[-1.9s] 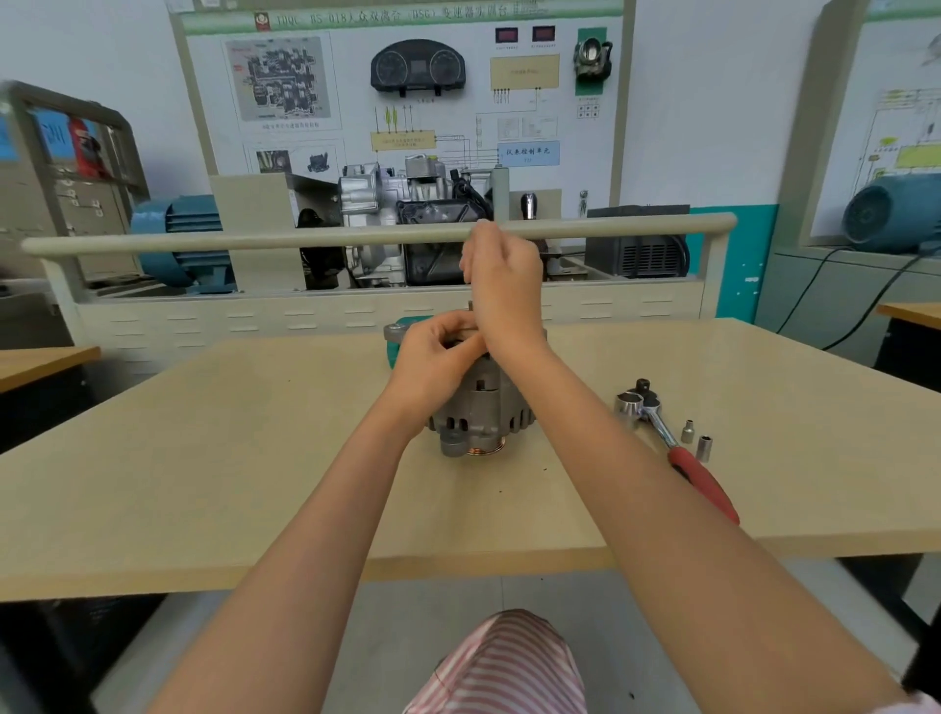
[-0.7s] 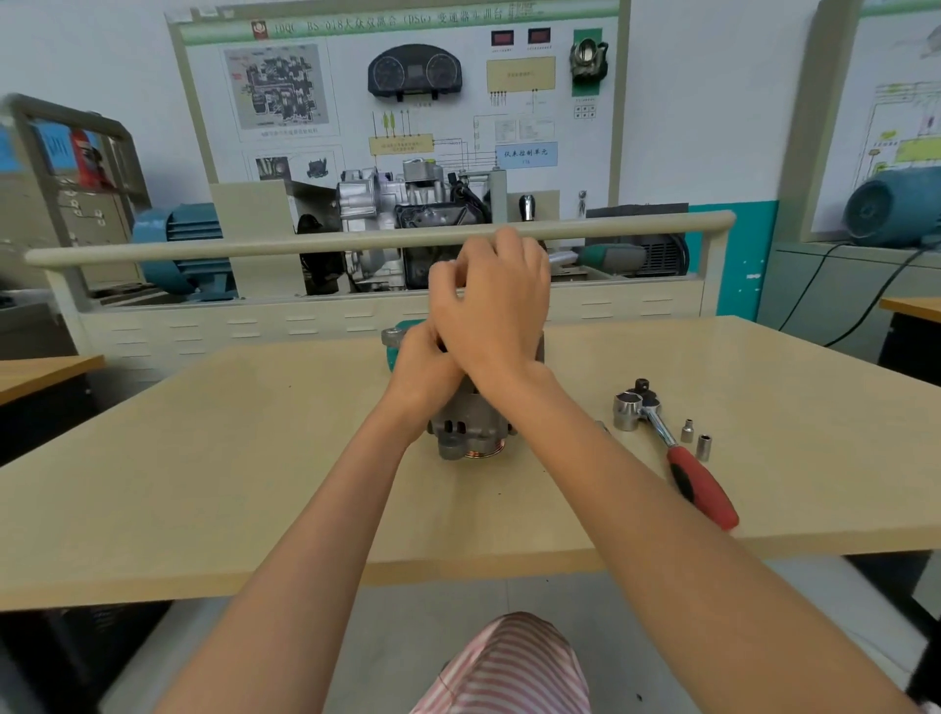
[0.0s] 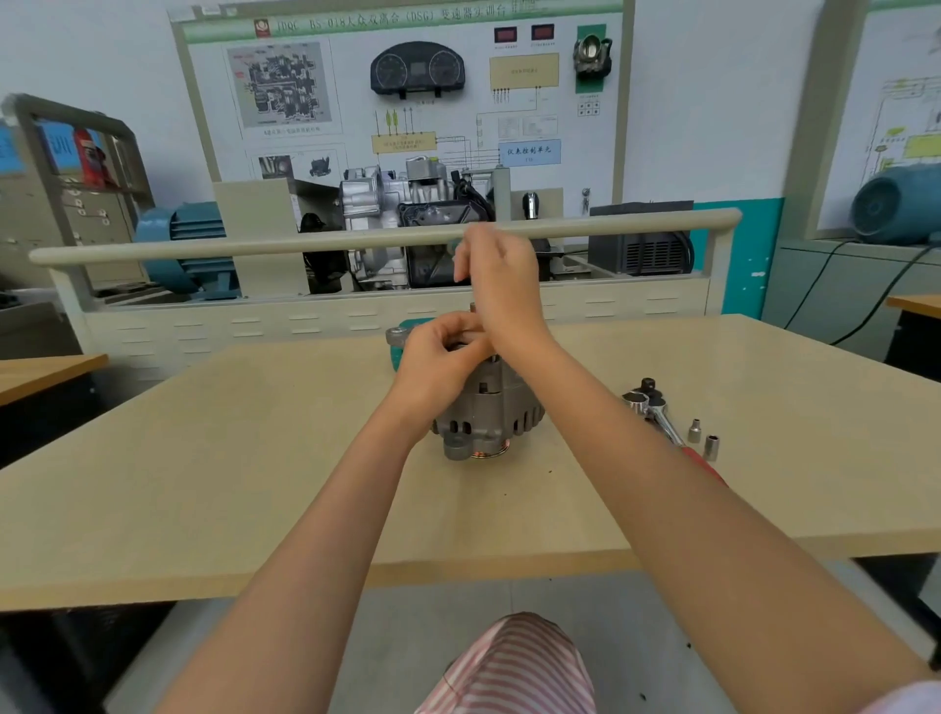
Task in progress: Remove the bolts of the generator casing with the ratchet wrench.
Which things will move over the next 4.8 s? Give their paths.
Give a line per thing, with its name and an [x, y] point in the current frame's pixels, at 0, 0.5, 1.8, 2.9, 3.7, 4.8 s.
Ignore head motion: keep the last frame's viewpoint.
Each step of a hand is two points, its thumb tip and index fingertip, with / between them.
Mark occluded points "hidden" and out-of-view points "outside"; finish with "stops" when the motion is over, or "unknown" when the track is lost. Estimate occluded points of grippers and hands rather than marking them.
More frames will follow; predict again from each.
ratchet wrench with green and grey handle: [560, 247] [550, 241] [488, 279] [478, 265] [531, 241] [537, 248]
left hand: [495, 338]/[503, 333] [478, 345]/[479, 350] [500, 331]/[511, 320] [501, 331]/[512, 321] [471, 351]/[484, 348] [486, 343]/[500, 340]
right hand: [471, 233]/[464, 276] [450, 240]/[457, 288] [481, 223]/[484, 264] [492, 217]/[490, 252] [457, 242]/[451, 277] [473, 235]/[472, 275]

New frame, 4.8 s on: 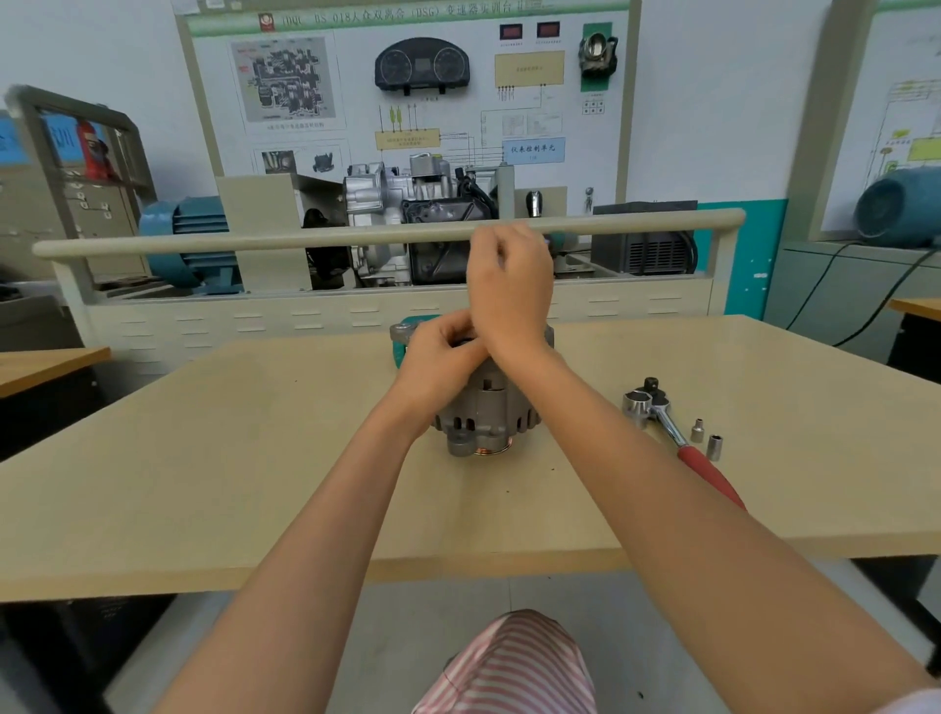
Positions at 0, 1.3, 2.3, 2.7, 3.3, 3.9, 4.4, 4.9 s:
ratchet wrench with green and grey handle: [544, 244] [474, 253] [504, 236] [517, 229] [567, 246] [449, 247] [566, 242] [462, 244]
left hand: [491, 340]/[506, 337] [501, 327]/[514, 318] [486, 342]/[497, 346] [502, 328]/[516, 331] [477, 348]/[481, 357] [498, 332]/[505, 325] [480, 337]/[487, 339] [499, 328]/[511, 318]
right hand: [480, 231]/[479, 271] [487, 218]/[490, 250] [470, 237]/[463, 273] [469, 226]/[483, 268] [472, 240]/[466, 273] [477, 220]/[475, 266] [462, 250]/[470, 260] [502, 217]/[496, 250]

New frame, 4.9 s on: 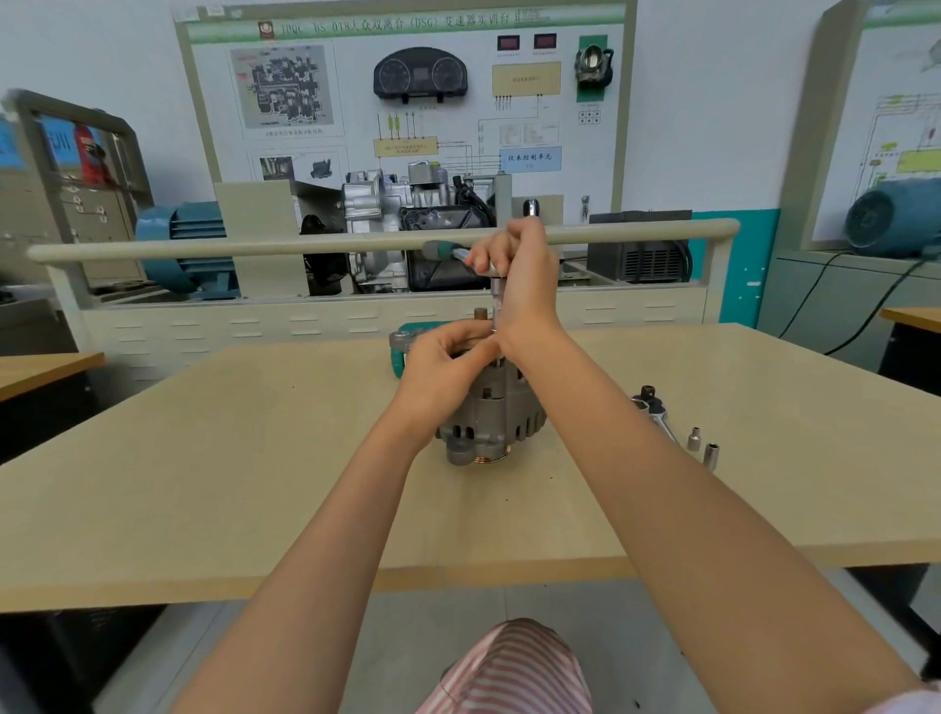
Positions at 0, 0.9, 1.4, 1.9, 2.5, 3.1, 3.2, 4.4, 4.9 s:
ratchet wrench with green and grey handle: [463, 255] [466, 259] [560, 254] [472, 262] [516, 255] [560, 249] [573, 259] hidden [585, 273]
left hand: [499, 338]/[510, 327] [503, 336]/[514, 327] [482, 355]/[491, 354] [499, 338]/[508, 325] [501, 336]/[518, 326] [476, 350]/[485, 355] [479, 352]/[488, 357] [504, 336]/[518, 335] [473, 351]/[481, 358]
right hand: [503, 228]/[497, 261] [503, 228]/[489, 269] [475, 247]/[468, 286] [504, 228]/[485, 263] [505, 225]/[494, 270] [465, 272]/[472, 276] [472, 266]/[481, 268] [478, 226]/[466, 272] [463, 278]/[486, 272]

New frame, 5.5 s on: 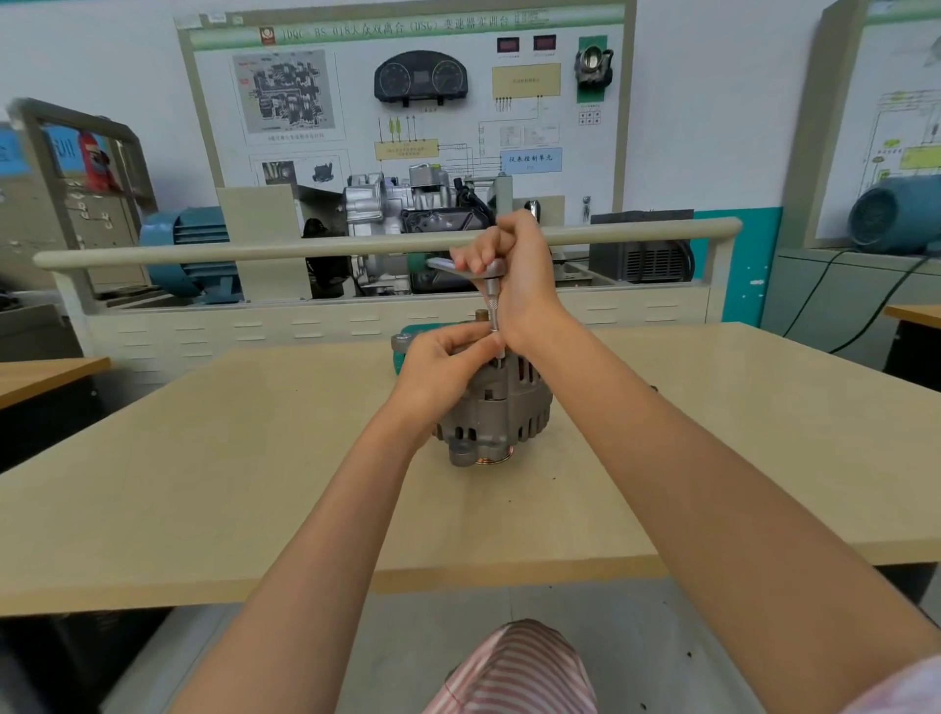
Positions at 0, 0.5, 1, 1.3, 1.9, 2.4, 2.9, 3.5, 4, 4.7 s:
ratchet wrench with green and grey handle: [470, 269] [551, 253] [517, 263] [491, 261] [531, 261] [549, 266] [495, 265] stops
left hand: [504, 334]/[513, 324] [476, 362]/[496, 368] [510, 331]/[523, 327] [508, 333]/[522, 338] [506, 337]/[517, 330] [509, 336]/[514, 326] [509, 335]/[518, 331] [509, 330]/[519, 338] [506, 332]/[515, 334] [507, 334]/[507, 335]
right hand: [489, 221]/[482, 259] [473, 247]/[473, 230] [517, 243]/[519, 249] [467, 263]/[436, 262] [517, 263]/[523, 243] [523, 266]/[527, 247] [470, 264]/[442, 258] [476, 266]/[470, 244] [478, 266]/[468, 247] [482, 267]/[479, 244]

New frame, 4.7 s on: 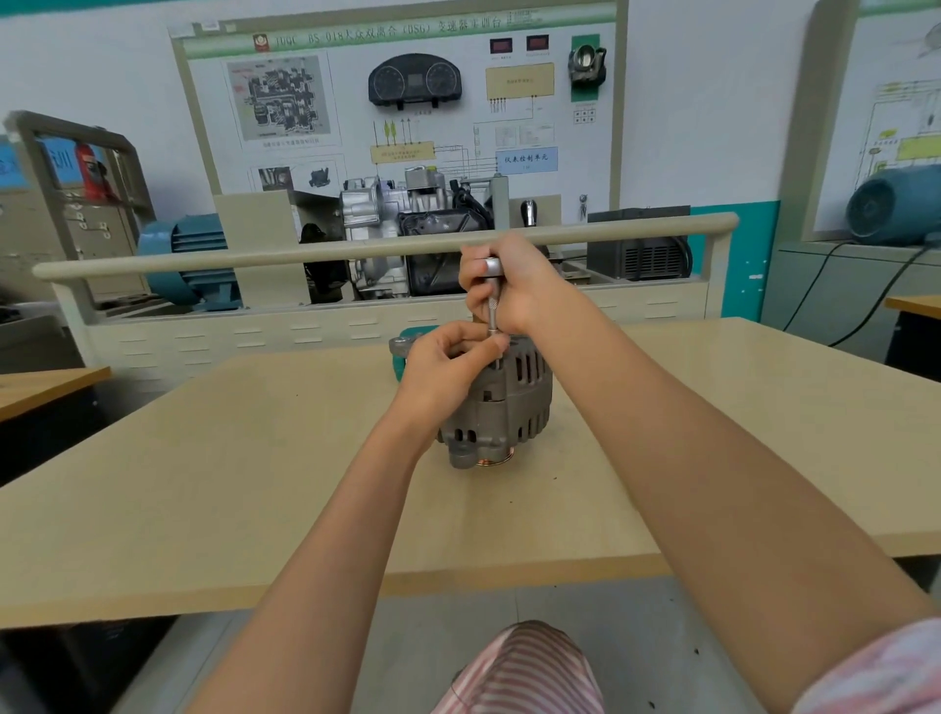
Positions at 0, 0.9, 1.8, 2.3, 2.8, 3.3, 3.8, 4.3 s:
ratchet wrench with green and grey handle: [493, 266] [494, 260] [535, 257] [517, 260] [505, 262] [506, 260] [477, 267] [492, 266]
right hand: [478, 269]/[474, 245] [480, 263]/[466, 248] [513, 262]/[512, 244] [516, 260]/[509, 247] [508, 258]/[501, 243] [501, 262]/[491, 248] [466, 266]/[459, 249] [487, 264]/[480, 248]

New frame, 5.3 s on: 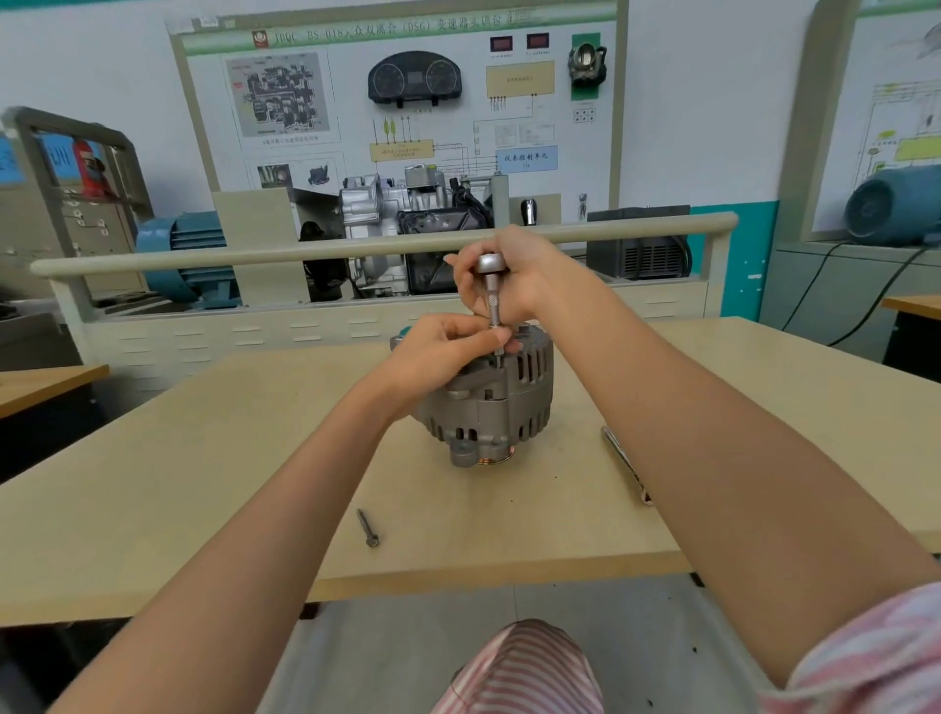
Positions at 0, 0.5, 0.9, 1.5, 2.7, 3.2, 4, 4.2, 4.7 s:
ratchet wrench with green and grey handle: [490, 265] [551, 254] [503, 262] [537, 253] [499, 266] [483, 258] [479, 258] [556, 247] [483, 256]
right hand: [471, 261]/[451, 255] [517, 243]/[529, 243] [483, 254]/[463, 245] [507, 249]/[498, 245] [493, 257]/[480, 243] [454, 259]/[426, 259] [462, 265]/[438, 256] [514, 254]/[510, 247] [468, 256]/[443, 249]

